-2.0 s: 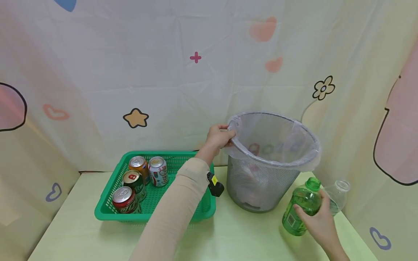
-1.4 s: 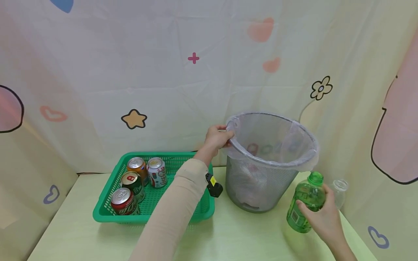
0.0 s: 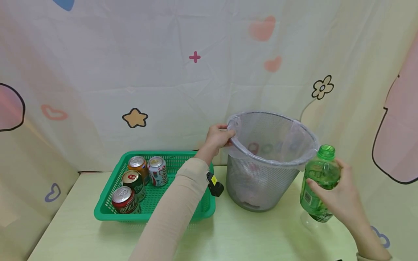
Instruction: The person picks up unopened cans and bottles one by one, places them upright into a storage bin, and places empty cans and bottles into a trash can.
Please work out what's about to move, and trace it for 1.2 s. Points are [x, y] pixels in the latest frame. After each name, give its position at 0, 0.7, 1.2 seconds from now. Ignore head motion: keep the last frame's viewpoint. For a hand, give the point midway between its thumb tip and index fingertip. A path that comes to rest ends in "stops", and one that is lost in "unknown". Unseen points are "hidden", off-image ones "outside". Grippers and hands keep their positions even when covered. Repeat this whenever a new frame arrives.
green plastic bottle: [321, 182] [329, 164] [334, 152]
right hand: [316, 167] [326, 149] [330, 137]

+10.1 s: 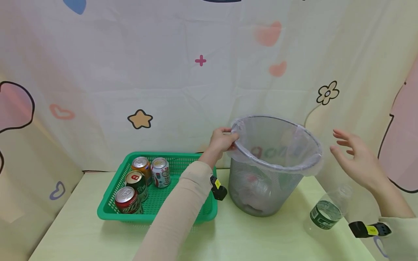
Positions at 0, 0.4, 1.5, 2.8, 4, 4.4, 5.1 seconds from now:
right hand: [324, 137] [333, 147] [347, 171] [339, 197] [331, 197] [328, 195] [325, 193]

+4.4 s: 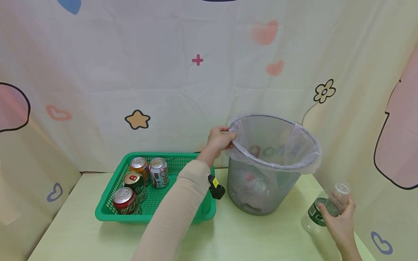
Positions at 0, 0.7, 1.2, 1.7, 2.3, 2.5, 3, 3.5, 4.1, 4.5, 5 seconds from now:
clear plastic bottle with dark green label: [325, 210] [323, 208] [323, 204] [323, 199] [322, 188] [326, 183] [330, 174] [333, 167] [336, 161] [341, 154] [343, 146]
right hand: [325, 193] [322, 191] [322, 187] [322, 181] [322, 170] [325, 166] [328, 158] [330, 151] [334, 143] [339, 136] [340, 128]

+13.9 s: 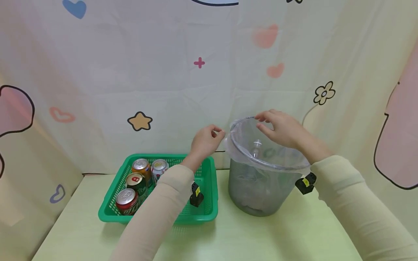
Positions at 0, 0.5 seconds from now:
left hand: [224, 132] [213, 141]

